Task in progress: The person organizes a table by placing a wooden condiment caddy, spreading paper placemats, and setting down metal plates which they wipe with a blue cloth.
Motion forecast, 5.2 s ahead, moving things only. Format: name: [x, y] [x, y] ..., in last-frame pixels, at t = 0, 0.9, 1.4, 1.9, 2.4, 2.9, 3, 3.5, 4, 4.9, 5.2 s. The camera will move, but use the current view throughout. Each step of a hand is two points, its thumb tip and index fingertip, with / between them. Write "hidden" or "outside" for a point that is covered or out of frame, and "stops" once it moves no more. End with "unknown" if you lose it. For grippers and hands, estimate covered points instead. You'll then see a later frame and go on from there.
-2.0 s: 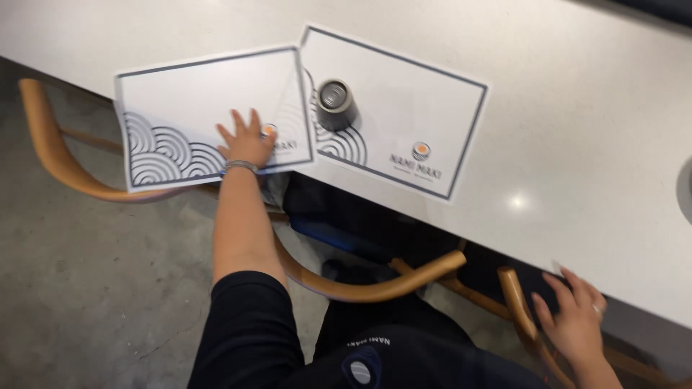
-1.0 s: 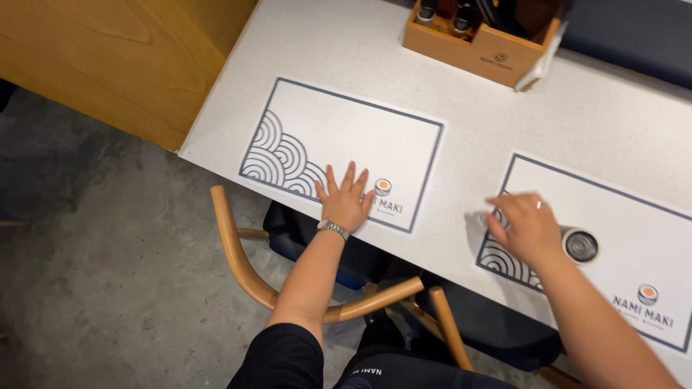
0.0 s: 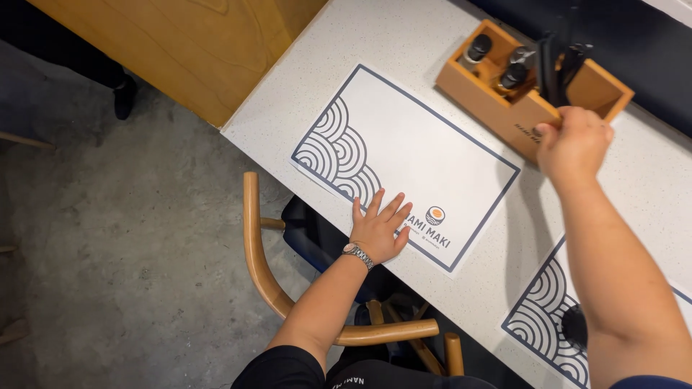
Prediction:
wooden condiment caddy: [532, 95] [464, 86] [467, 90] [450, 104] stops
left hand: [405, 231]/[411, 207] [407, 232]/[411, 210] [408, 232]/[410, 211] [418, 246]/[427, 232] outside outside outside outside outside outside outside
right hand: [546, 129]/[561, 122] [475, 122]/[485, 114] [489, 147]/[516, 122] outside outside outside outside outside outside unknown

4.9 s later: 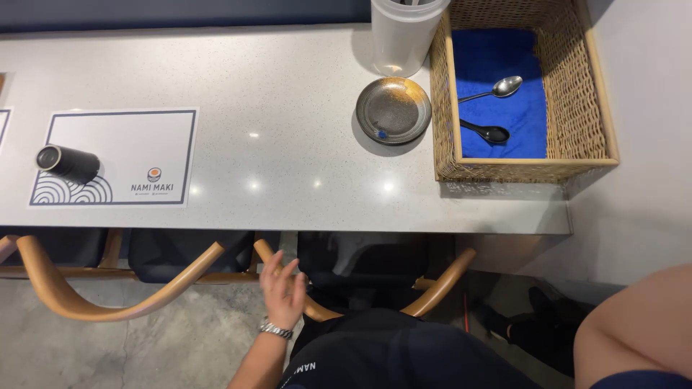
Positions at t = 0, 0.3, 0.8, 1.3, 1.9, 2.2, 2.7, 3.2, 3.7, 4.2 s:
blue wiping cloth: [557, 156] [595, 192] [442, 270] [295, 240] [230, 228] [247, 231] [268, 240] [175, 320] [308, 328] [328, 308]
gray plate with gold and blue marks: [393, 109] [393, 109] [393, 109] [393, 109] [400, 110] [390, 140] [361, 188] [373, 188] [333, 267] [250, 241]
left hand: [301, 275]/[297, 262] [374, 287]/[371, 258] [381, 313]/[381, 287] [199, 268]/[181, 249] [253, 217]/[220, 179] [271, 222]/[253, 198] [257, 226]/[268, 212] [156, 288]/[176, 245] [246, 286]/[298, 247] [205, 301]/[213, 254]
right hand: [669, 123]/[653, 91] [632, 276]/[606, 195] [442, 333]/[426, 244] [398, 221]/[385, 233] [403, 135]/[405, 135] [387, 166]/[392, 163] [380, 208]/[386, 203] [403, 198]/[409, 183] [389, 236]/[376, 210] [416, 297]/[404, 282]

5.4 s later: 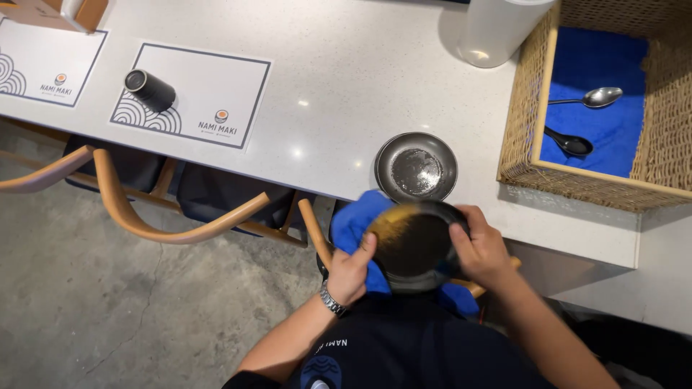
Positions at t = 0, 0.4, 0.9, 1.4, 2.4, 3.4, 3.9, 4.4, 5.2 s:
blue wiping cloth: [360, 227] [382, 277] [373, 232] [355, 247] [348, 216] [337, 218] [280, 291] [211, 380] outside
gray plate with gold and blue marks: [416, 245] [439, 231] [408, 240] [413, 235] [351, 153] [344, 150] stops
plain dark gray plate: [416, 168] [416, 168] [416, 168] [416, 168] [440, 112] [434, 133] [386, 198] [211, 359] outside
left hand: [372, 235]/[376, 209] [343, 228]/[406, 230] [342, 221]/[409, 218] [378, 257]/[384, 249] [343, 183]/[350, 190] [364, 242]/[359, 224] unknown
right hand: [459, 223]/[456, 214] [465, 190]/[470, 193] [439, 200]/[438, 197] [446, 205]/[439, 204] [456, 161]/[446, 164] [452, 163]/[444, 167] [438, 221]/[437, 230] [331, 308]/[329, 319] [292, 333]/[286, 325]

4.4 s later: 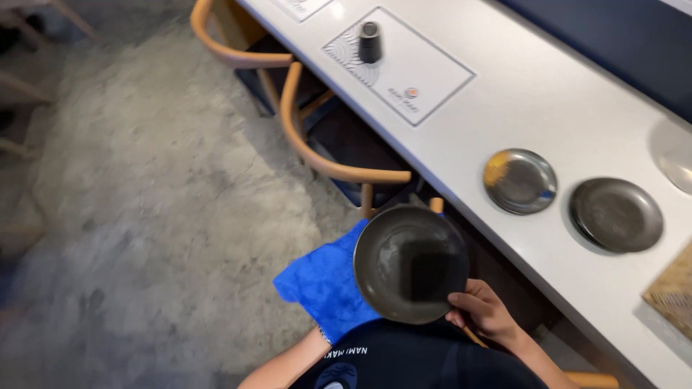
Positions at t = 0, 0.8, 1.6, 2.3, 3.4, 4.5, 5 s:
blue wiping cloth: [327, 283] [256, 383] outside [320, 330] [449, 253] [408, 278] [366, 292]
plain dark gray plate: [411, 265] [302, 290] outside [309, 323] [489, 262] [554, 185] [545, 181]
left hand: [363, 274]/[382, 267] [277, 365]/[288, 332] [297, 381]/[304, 352] [319, 332]/[319, 314] [451, 255]/[453, 230] [397, 271]/[394, 256] [309, 298]/[335, 267]
right hand: [452, 295]/[445, 302] [370, 294]/[365, 284] [288, 329]/[278, 322] [342, 305]/[333, 289] [467, 258]/[471, 244] [576, 200]/[563, 197] [567, 193]/[556, 191]

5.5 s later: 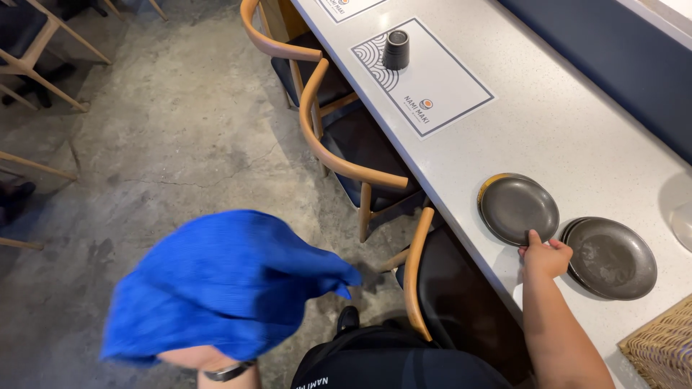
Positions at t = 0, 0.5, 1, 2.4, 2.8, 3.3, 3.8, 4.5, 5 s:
blue wiping cloth: [222, 283] [174, 282] [294, 255] [237, 327] [242, 307] [263, 280] [302, 293] [422, 287] [458, 211]
plain dark gray plate: [611, 257] [606, 258] [559, 240] [285, 249] [278, 241] [284, 234] [333, 243] [440, 239] [511, 209]
left hand: [166, 298]/[191, 257] [90, 317]/[104, 272] [258, 245]/[290, 218] [248, 311]/[261, 281] [264, 289]/[273, 271] [261, 282]/[269, 265] [296, 254]/[284, 238] [403, 222]/[402, 206] [483, 208]/[478, 200]
right hand: [536, 233]/[550, 241] [574, 260]/[556, 256] [549, 275]/[544, 291] [273, 325]/[260, 302] [286, 298]/[270, 292] [291, 303]/[271, 267] [348, 271]/[331, 264] [485, 296]/[465, 281] [589, 319]/[581, 322]

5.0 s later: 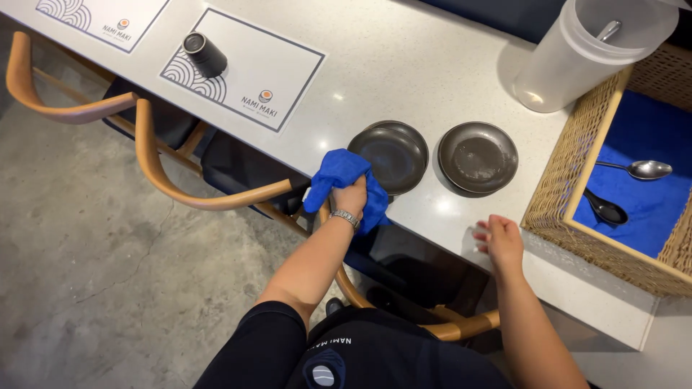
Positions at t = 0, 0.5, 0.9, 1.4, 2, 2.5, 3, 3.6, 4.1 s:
blue wiping cloth: [346, 184] [352, 177] [346, 199] [303, 280] outside outside outside [204, 359] [202, 379]
plain dark gray plate: [478, 157] [481, 155] [482, 163] [429, 201] [196, 344] outside [157, 374] [192, 339] [212, 332]
left hand: [364, 170]/[358, 163] [371, 174]/[366, 168] [326, 194]/[344, 180] [269, 269]/[308, 245] outside outside outside/[156, 374] [190, 357]/[191, 329] [195, 366]/[188, 350]
right hand: [494, 217]/[491, 220] [488, 188]/[506, 182] [487, 192]/[497, 184] [449, 245]/[453, 214] [312, 327]/[286, 290] [251, 345]/[216, 314] [124, 358]/[77, 346] [166, 343]/[138, 315] [167, 296]/[145, 243]

